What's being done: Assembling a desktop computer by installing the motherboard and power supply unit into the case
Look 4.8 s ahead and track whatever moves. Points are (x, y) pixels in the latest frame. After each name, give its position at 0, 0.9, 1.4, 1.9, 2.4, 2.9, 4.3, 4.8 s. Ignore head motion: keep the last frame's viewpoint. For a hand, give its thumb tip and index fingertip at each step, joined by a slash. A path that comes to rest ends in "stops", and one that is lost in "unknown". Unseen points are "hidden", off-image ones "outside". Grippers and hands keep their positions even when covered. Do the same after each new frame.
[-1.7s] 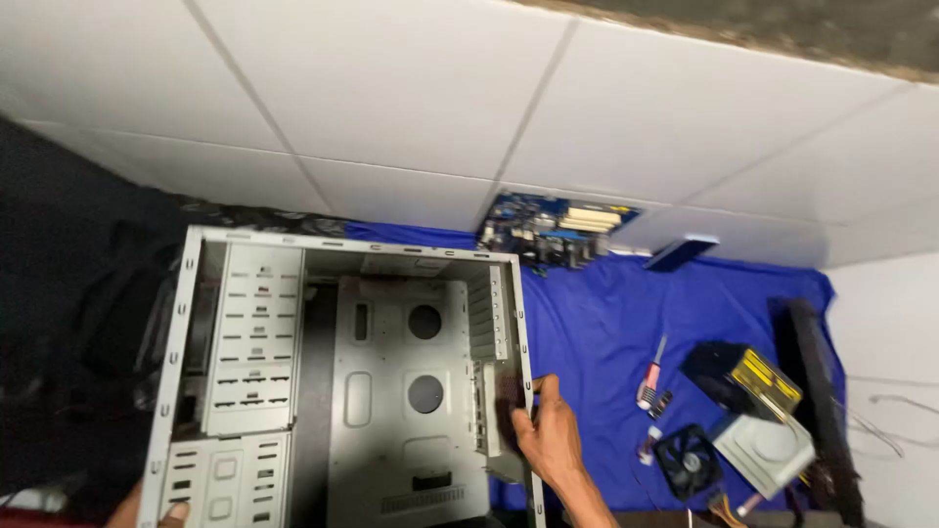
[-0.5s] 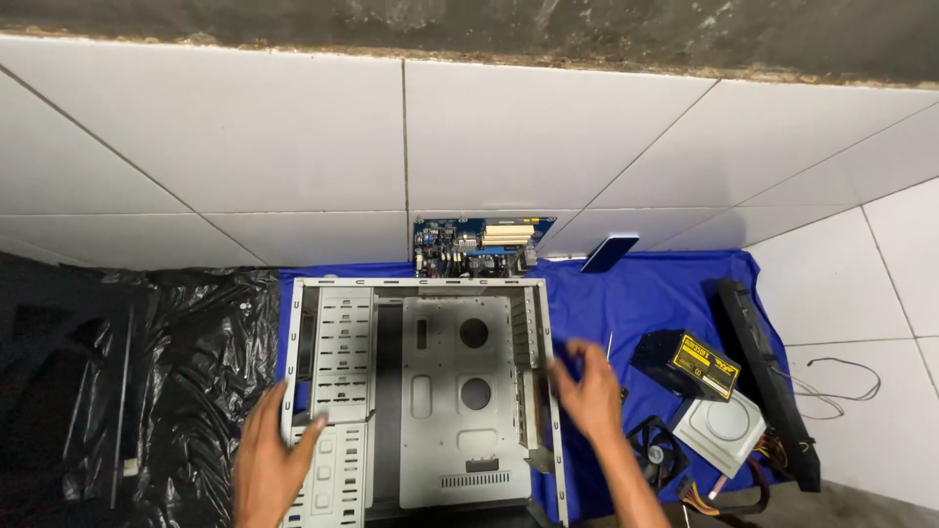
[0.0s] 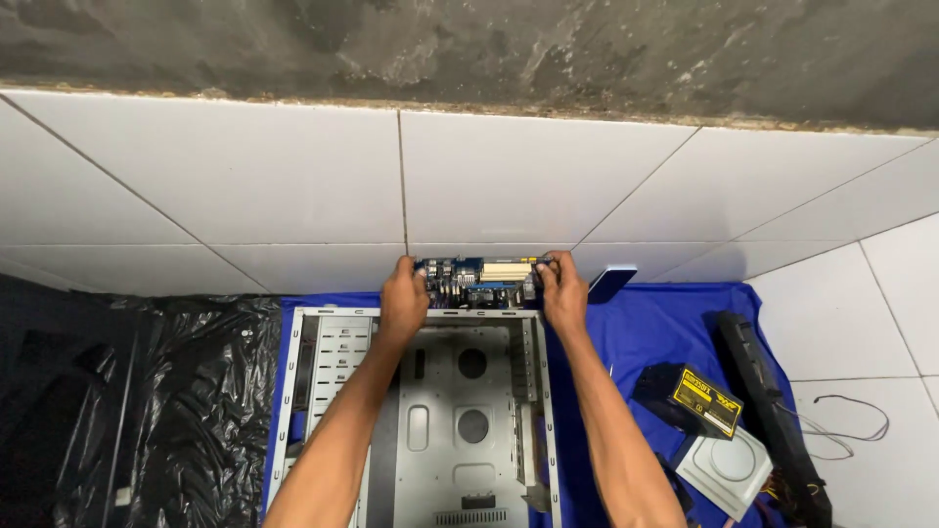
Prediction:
open grey computer case: (423, 425) (423, 425) (423, 425) (399, 411) (409, 404) stops
blue motherboard: (481, 282) (501, 505) outside (674, 483) (506, 407) (440, 400) (452, 372) (448, 368)
left hand: (425, 273)/(420, 266) (387, 485)/(401, 458) (441, 349)/(446, 351) (408, 284)/(405, 285) (413, 364)/(425, 369) (388, 411)/(386, 425) (400, 407)/(396, 386) (399, 420)/(399, 415)
right hand: (542, 266)/(546, 257) (649, 446)/(613, 498) outside outside (599, 356)/(581, 364) (579, 403)/(576, 387) (505, 438)/(503, 445) (503, 419)/(498, 413)

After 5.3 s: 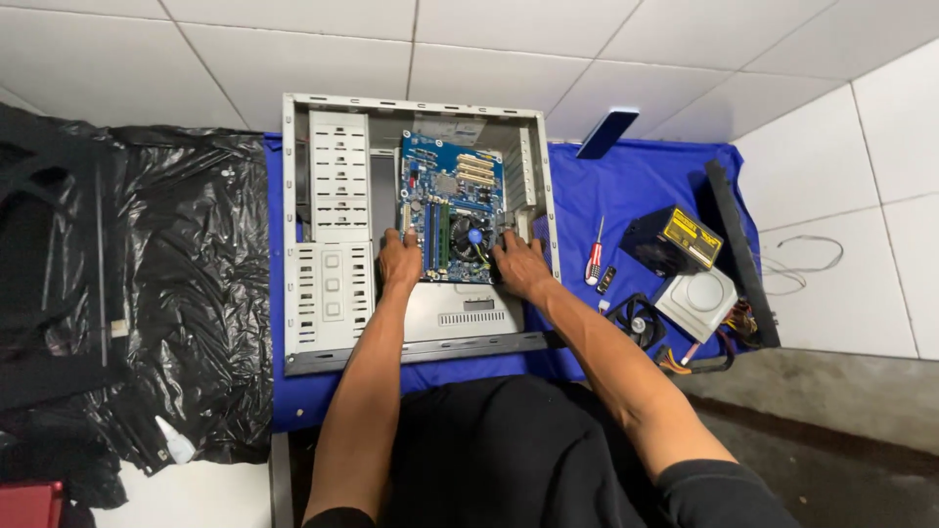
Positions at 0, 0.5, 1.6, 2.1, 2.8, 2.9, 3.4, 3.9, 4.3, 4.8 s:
red-handled screwdriver: (596, 257) (596, 257) (596, 257) (596, 257) (606, 248) (615, 248) (523, 281) (517, 281) (515, 281) hidden
left hand: (412, 230)/(410, 240) (408, 246)/(402, 251) (411, 267)/(404, 254) (413, 271)/(402, 254) (417, 290)/(396, 257) (409, 286)/(395, 253) stops
right hand: (508, 272)/(499, 252) (509, 266)/(498, 248) (502, 267)/(499, 258) (509, 281)/(508, 269) (624, 260)/(620, 269) (646, 259)/(624, 258) (528, 284)/(526, 275) (522, 284)/(523, 275) (523, 285)/(521, 278) (519, 284)/(518, 287)

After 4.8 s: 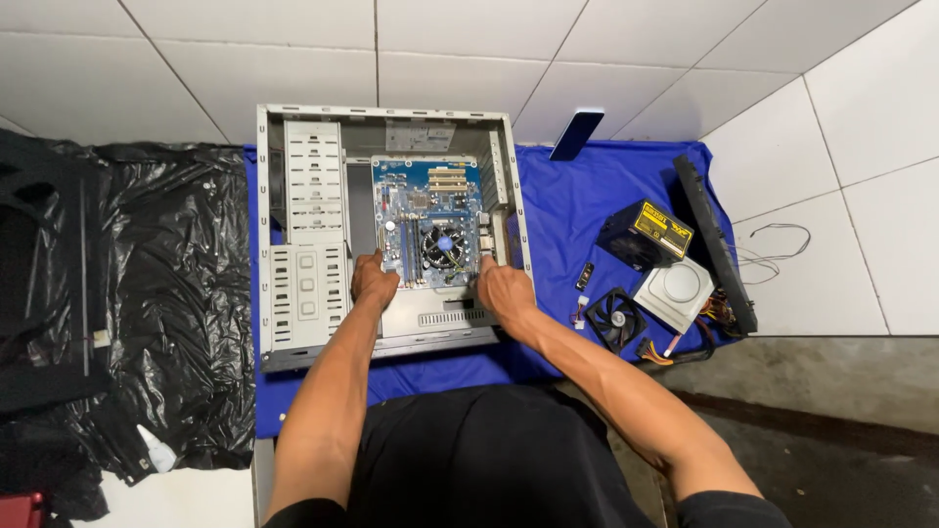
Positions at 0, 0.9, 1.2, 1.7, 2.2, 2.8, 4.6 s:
red-handled screwdriver: hidden hidden hidden hidden hidden (573, 253) (566, 296)
silver optical drive: (675, 292) (675, 292) (675, 292) (675, 292) (675, 292) (675, 292) (720, 292)
left hand: (390, 278)/(382, 254) (391, 279)/(382, 256) (391, 281)/(382, 257) (391, 281)/(382, 257) (390, 281)/(380, 258) (388, 274)/(371, 255) (674, 318)/(659, 306)
right hand: (491, 275)/(492, 278) (481, 274)/(480, 272) (488, 274)/(484, 265) (481, 273)/(484, 280) (481, 284)/(480, 285) (572, 267)/(577, 256) (740, 319)/(722, 319)

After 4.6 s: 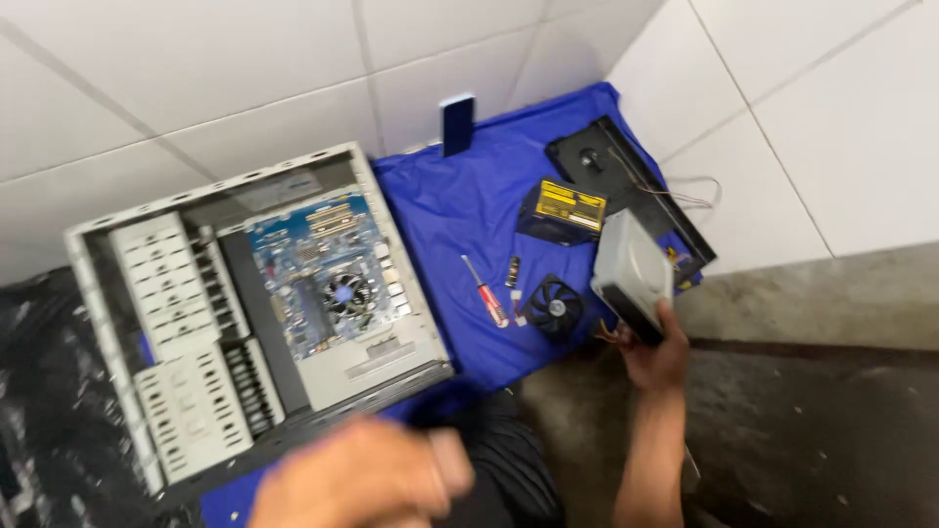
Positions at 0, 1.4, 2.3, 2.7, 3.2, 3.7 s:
silver optical drive: (634, 273) outside (125, 494) (151, 478) (183, 466) (191, 462)
left hand: (402, 499)/(406, 467) outside (108, 526)/(82, 505) (143, 504)/(119, 476) (181, 482)/(164, 460) (199, 484)/(175, 438)
right hand: (660, 299)/(643, 302) outside (234, 455)/(232, 424) (244, 444)/(242, 423) (273, 422)/(278, 418) (291, 413)/(294, 409)

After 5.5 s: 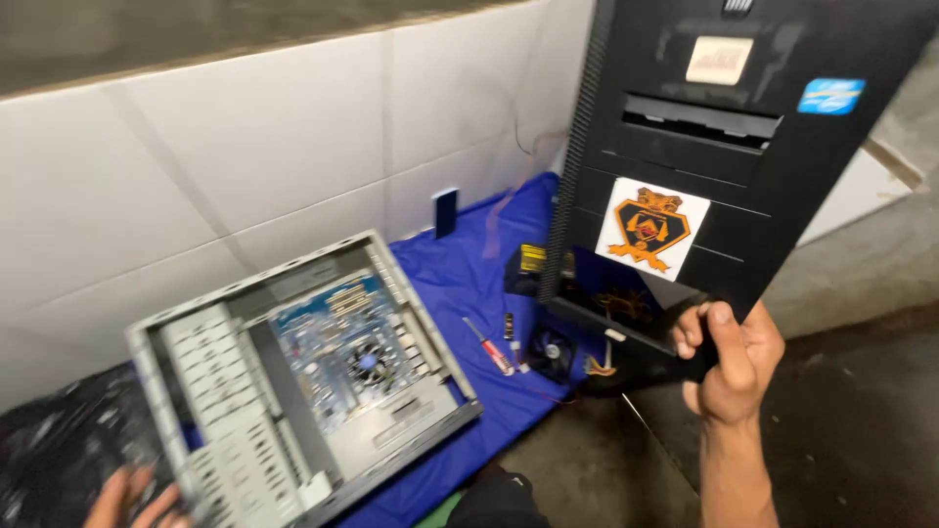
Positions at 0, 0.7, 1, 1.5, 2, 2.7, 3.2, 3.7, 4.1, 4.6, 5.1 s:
black front panel with wires: (704, 161) outside outside outside outside (63, 512) (95, 480) (102, 463) (122, 458) (152, 443) (158, 445)
left hand: outside/(123, 471) outside outside outside outside outside outside outside/(81, 519) outside/(106, 503) (173, 470)/(134, 454) (176, 462)/(140, 445)
right hand: (713, 306)/(708, 321) outside outside outside (138, 450)/(143, 458) (216, 445)/(199, 434) (240, 390)/(239, 385) (260, 374)/(250, 375) (330, 323)/(324, 325) (350, 349)/(343, 348) (347, 345)/(343, 343)

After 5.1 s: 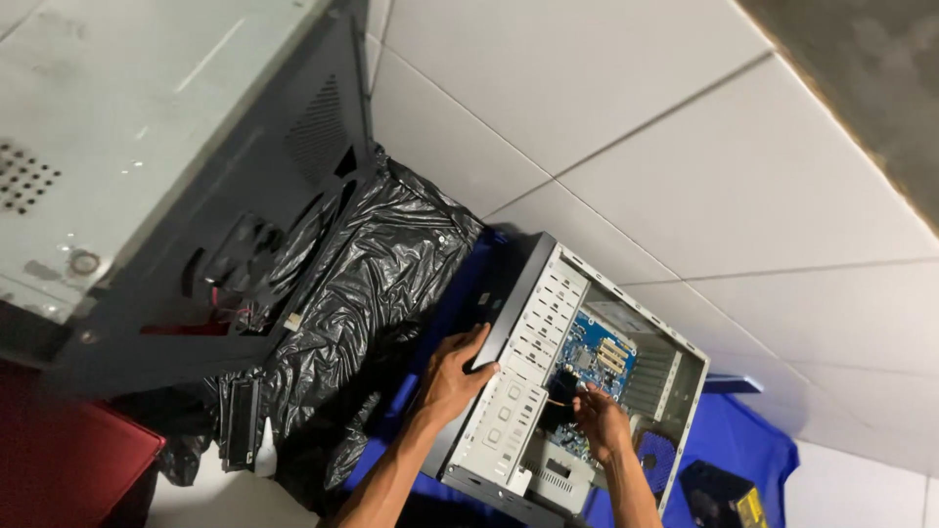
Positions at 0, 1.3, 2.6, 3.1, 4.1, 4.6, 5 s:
black front panel with wires: (491, 337) (494, 358) (500, 338) stops
left hand: (494, 366)/(488, 327) (520, 263)/(520, 244) (575, 458)/(574, 425) (626, 397)/(619, 368) (557, 450)/(556, 429) stops
right hand: (593, 395)/(589, 386) (526, 336)/(520, 336) (579, 345)/(576, 340) (623, 372)/(618, 357) (580, 330)/(582, 323) (577, 325)/(574, 329) (575, 333)/(577, 329)

